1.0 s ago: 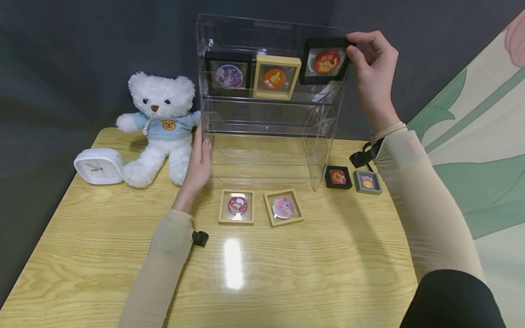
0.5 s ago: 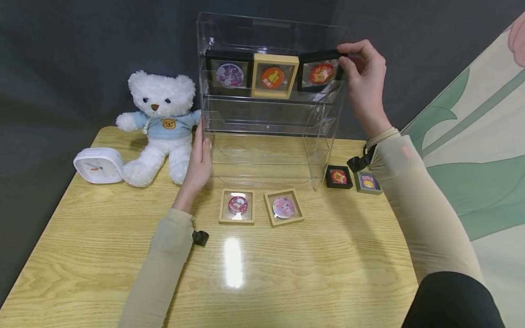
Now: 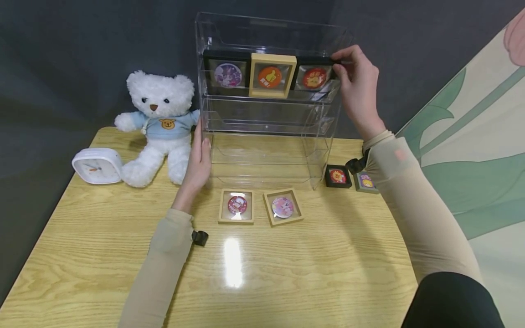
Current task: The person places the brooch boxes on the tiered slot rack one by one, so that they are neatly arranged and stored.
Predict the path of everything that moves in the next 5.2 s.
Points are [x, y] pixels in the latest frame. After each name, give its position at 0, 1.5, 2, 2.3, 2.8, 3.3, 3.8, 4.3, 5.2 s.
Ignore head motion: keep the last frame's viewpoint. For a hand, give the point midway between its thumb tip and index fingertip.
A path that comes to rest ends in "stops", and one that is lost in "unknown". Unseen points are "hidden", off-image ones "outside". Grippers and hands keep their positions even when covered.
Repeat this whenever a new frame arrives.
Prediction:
yellow brooch box with pink badge: [282, 207] [282, 207] [282, 207] [282, 207] [283, 209] [283, 210] [285, 210] [292, 211] [302, 207]
right hand: [340, 58] [321, 175] [308, 201] [304, 205] [301, 207] [300, 208] [303, 209] [308, 208] [319, 191]

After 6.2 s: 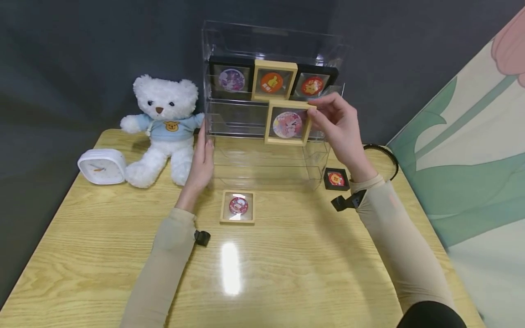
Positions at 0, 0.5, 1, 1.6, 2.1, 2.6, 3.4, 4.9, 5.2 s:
yellow brooch box with pink badge: [289, 124] [277, 103] [260, 100] [244, 108] [235, 115] stops
right hand: [315, 107] [305, 87] [284, 86] [264, 97] [256, 106] [253, 106] [289, 135] [266, 201] [264, 205]

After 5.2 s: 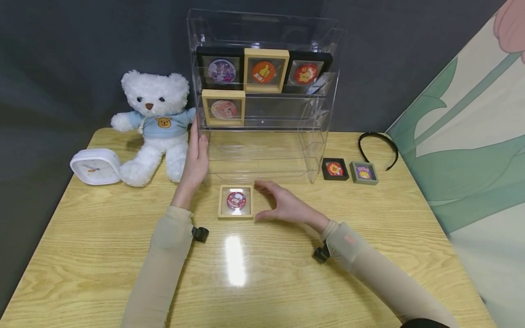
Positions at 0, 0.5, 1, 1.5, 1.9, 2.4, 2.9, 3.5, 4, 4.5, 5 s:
yellow brooch box with red and white badge: [235, 202] [235, 202] [235, 203] [236, 204] [238, 202] [241, 204] [247, 200] [274, 155] [284, 114] [279, 96] [274, 100]
right hand: [262, 199] [255, 202] [254, 202] [255, 204] [256, 201] [258, 197] [266, 186] [298, 143] [309, 103] [303, 86] [295, 89]

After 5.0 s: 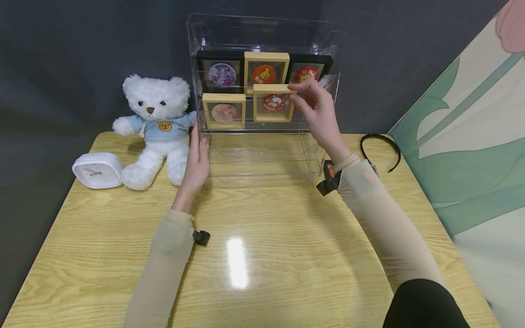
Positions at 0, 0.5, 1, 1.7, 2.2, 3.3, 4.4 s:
right hand: [295, 92] [293, 99] [291, 99] [318, 98] [353, 111] [384, 164] [379, 174]

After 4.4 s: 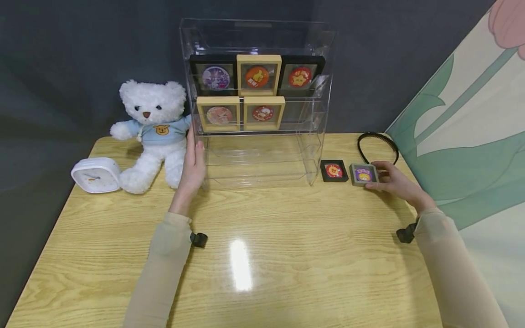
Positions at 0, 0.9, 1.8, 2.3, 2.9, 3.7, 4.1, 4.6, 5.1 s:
small green brooch box with purple badge: [364, 175] [365, 176] [329, 157] [307, 143] [266, 136] [225, 143] [219, 147] stops
right hand: [376, 173] [380, 168] [352, 147] [329, 134] [286, 127] [239, 139] [234, 145] [234, 146] [262, 148]

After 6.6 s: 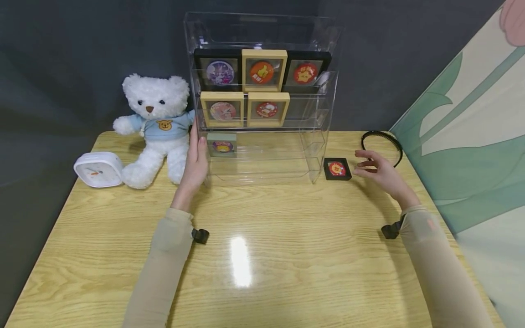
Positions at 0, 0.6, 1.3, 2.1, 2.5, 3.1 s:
right hand: [361, 161] [354, 168] [349, 168] [355, 170] [355, 169] [362, 166]

